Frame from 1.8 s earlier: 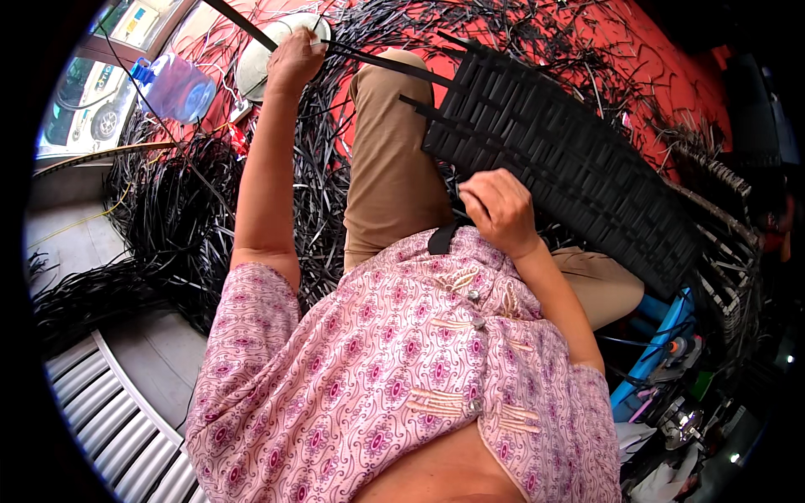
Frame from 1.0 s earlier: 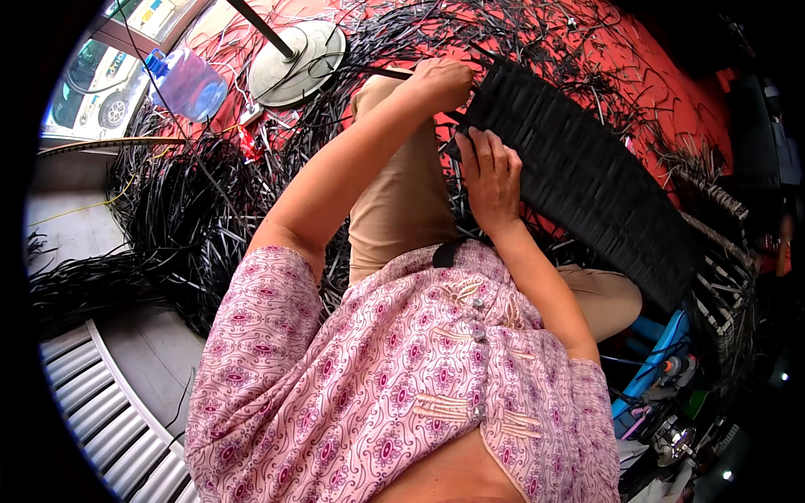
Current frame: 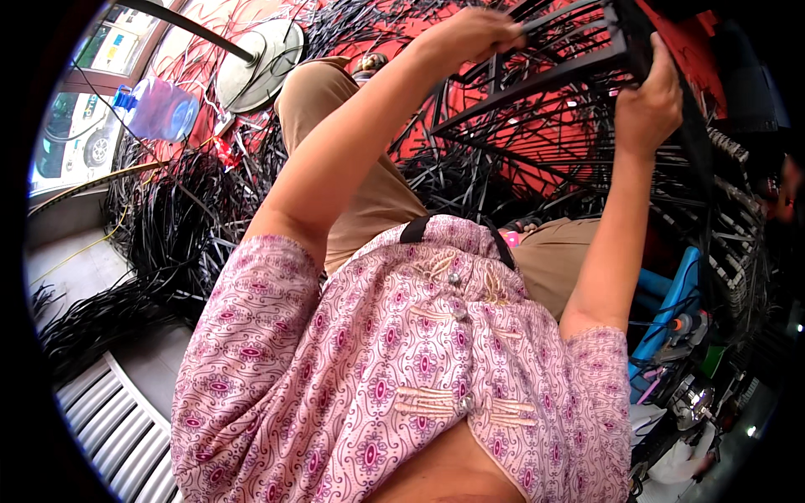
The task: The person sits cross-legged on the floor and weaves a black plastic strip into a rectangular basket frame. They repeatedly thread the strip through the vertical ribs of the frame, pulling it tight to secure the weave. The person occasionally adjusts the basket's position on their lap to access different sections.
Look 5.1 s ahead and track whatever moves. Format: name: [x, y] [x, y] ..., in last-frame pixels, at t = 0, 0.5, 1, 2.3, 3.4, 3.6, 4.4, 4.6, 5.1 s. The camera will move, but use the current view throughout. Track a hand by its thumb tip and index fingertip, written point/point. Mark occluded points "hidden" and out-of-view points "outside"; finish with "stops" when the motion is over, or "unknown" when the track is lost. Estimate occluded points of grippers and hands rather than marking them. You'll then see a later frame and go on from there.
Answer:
black woven basket frame: [616, 101] [609, 105] [647, 73] [557, 103] [542, 113] [540, 118] [510, 94] [499, 91] [493, 87]
left hand: [517, 31]/[515, 46] [441, 105]/[429, 111] [423, 53]/[415, 52] [353, 11]/[349, 26] [552, 132]/[564, 114] [548, 141]/[556, 120] [499, 128]/[494, 83] [448, 103]/[432, 75] [412, 73]/[389, 48]
right hand: [654, 75]/[654, 35] [670, 74]/[681, 47] [657, 70]/[661, 30] [656, 205]/[667, 217] [654, 227]/[651, 228] [652, 232]/[653, 231] [575, 178]/[594, 161] stops

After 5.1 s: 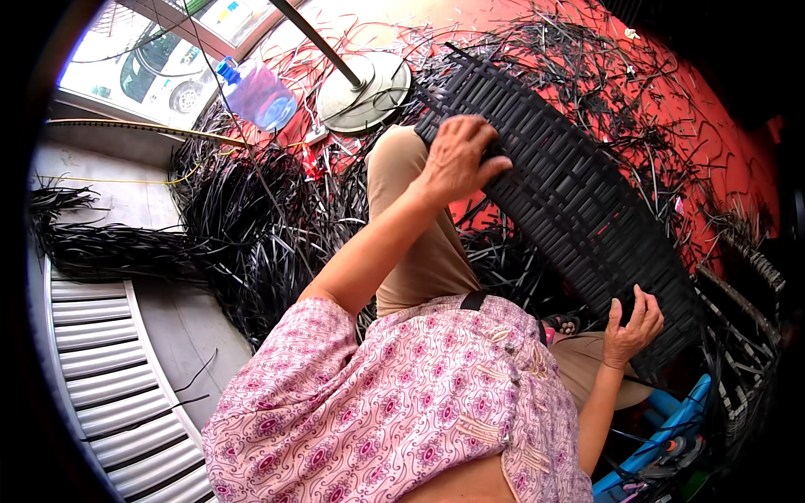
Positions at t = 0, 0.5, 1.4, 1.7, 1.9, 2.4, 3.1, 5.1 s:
black woven basket frame: [572, 197] [581, 207] [613, 247] [613, 246] [611, 246] [613, 249] [597, 223] [587, 217]
left hand: [507, 165]/[493, 134] [548, 195]/[547, 154] [606, 230]/[618, 196] [604, 221]/[617, 190] [603, 222]/[616, 192] [602, 220]/[614, 191] [604, 229]/[615, 204] [518, 196]/[529, 167]
right hand: [619, 298]/[639, 287] [617, 298]/[639, 285] [625, 289]/[657, 279] [668, 313]/[677, 307] [682, 346]/[692, 338] [690, 343]/[686, 346] [664, 311]/[679, 304] [613, 302]/[636, 293]

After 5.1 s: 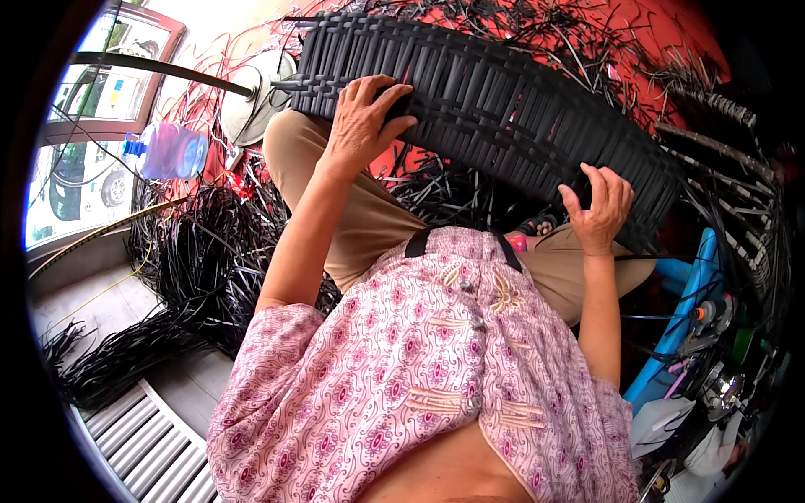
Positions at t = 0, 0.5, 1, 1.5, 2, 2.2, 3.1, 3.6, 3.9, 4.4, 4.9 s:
black woven basket frame: [493, 107] [503, 107] [493, 108] [502, 115] [503, 120] [504, 126] [501, 118] [485, 108] [481, 106] [484, 111] [511, 124]
left hand: [411, 119]/[409, 86] [499, 159]/[498, 109] [483, 154]/[479, 106] [403, 104]/[393, 82] [369, 97]/[366, 84] [368, 102]/[365, 88] [477, 145]/[493, 128] [420, 119]/[423, 103] [379, 91]/[378, 81] [350, 95]/[353, 92] [332, 85]/[324, 85]
right hand: [566, 184]/[586, 165] [519, 170]/[544, 136] [531, 165]/[553, 140] [557, 179]/[579, 163] [590, 192]/[606, 187] [589, 199]/[605, 194] [516, 169]/[529, 148] [519, 168]/[533, 148] [518, 167]/[533, 146] [524, 168]/[538, 148] [614, 211]/[623, 201]

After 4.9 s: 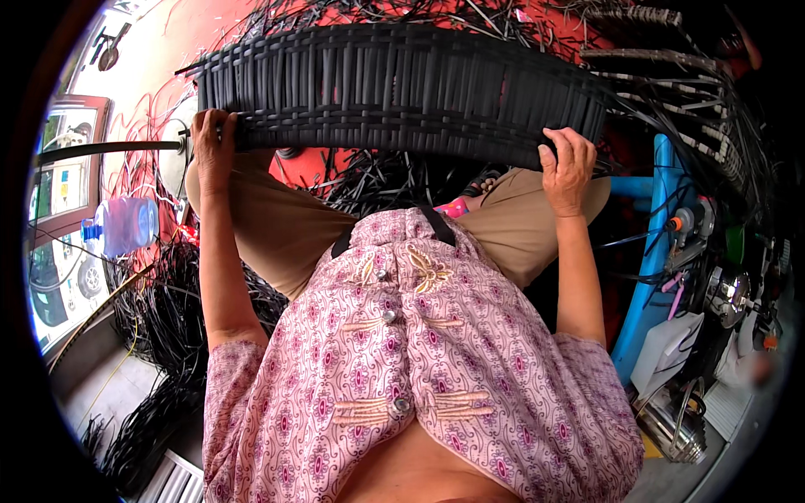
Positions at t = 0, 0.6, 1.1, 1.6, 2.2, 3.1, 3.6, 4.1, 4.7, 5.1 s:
black woven basket frame: [400, 91] [412, 84] [394, 98] [369, 99] [359, 95] [382, 99] [368, 101] stops
black plastic strip: hidden hidden hidden hidden hidden hidden [572, 262] [503, 217] [462, 186] [460, 195]
left hand: [232, 115]/[226, 118] [225, 114]/[218, 119] [481, 74]/[471, 35] [471, 66]/[461, 37] [468, 59]/[455, 31] [486, 67]/[471, 35] [562, 160]/[582, 128] [449, 212]/[463, 196] [428, 189]/[429, 173] [420, 180]/[428, 173]
right hand: [543, 144]/[548, 130] [591, 129]/[584, 136] [526, 180]/[546, 165] [553, 263]/[551, 262] [561, 253]/[562, 254] [582, 259]/[581, 262] [566, 283]/[555, 280] [546, 255]/[551, 227] [513, 209]/[509, 207] [500, 211]/[496, 202]

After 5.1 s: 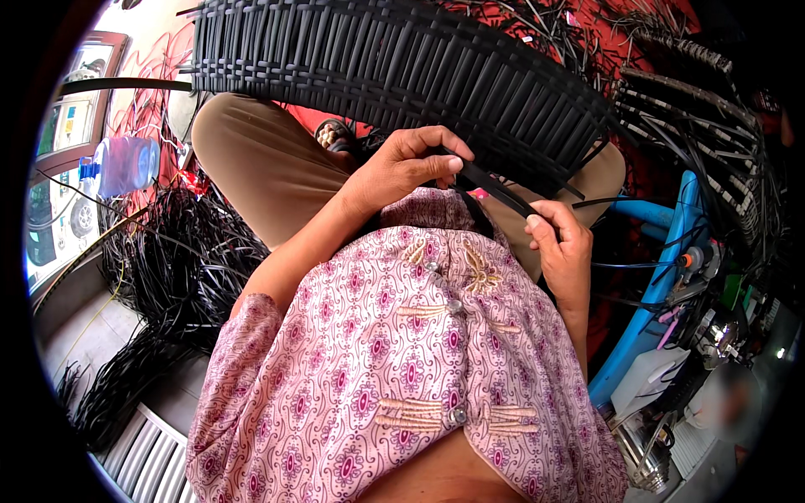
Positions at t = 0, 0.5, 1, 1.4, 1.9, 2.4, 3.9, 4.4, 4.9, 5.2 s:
black plastic strip: [498, 190] [486, 188] [497, 216] [479, 205] [488, 209] [509, 211] [567, 149] stops
left hand: [461, 166]/[470, 160] [463, 157]/[459, 161] [469, 200]/[480, 188] [462, 184]/[465, 176] [466, 191]/[474, 182] [495, 200]/[506, 195] [554, 148]/[559, 127] [558, 149]/[555, 141] [540, 138]/[543, 129] [537, 137]/[536, 114]
right hand: [534, 215]/[530, 204] [500, 205]/[496, 193] [508, 203]/[492, 202] [494, 224]/[484, 213] [495, 225]/[493, 209] [508, 218]/[508, 208] [569, 156]/[563, 154] [570, 150]/[567, 152] [583, 165]/[581, 163] [584, 165]/[584, 163]

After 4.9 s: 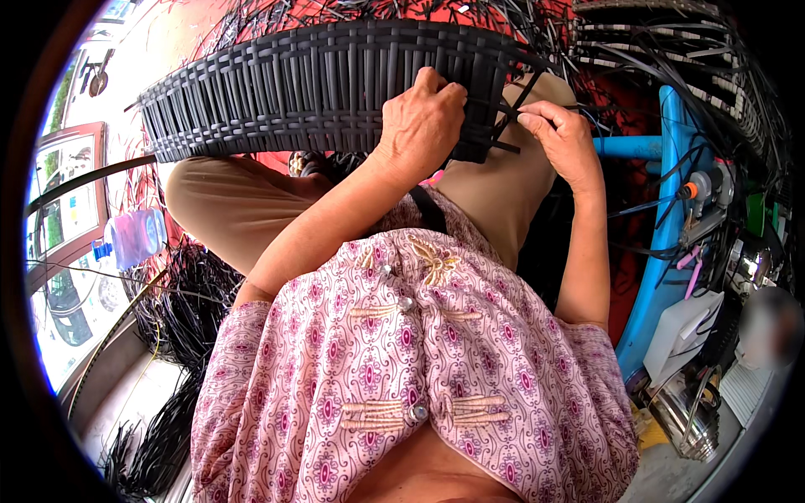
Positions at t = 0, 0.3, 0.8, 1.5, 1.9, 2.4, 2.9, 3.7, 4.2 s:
black plastic strip: [496, 107] [493, 107] [490, 106] [496, 109] [493, 109] [480, 110] stops
left hand: [459, 103]/[460, 92] [458, 103]/[447, 80] [454, 107]/[440, 87] [460, 106]/[445, 91] [460, 103]/[447, 93] [426, 97]/[424, 91] [423, 93]/[411, 79] stops

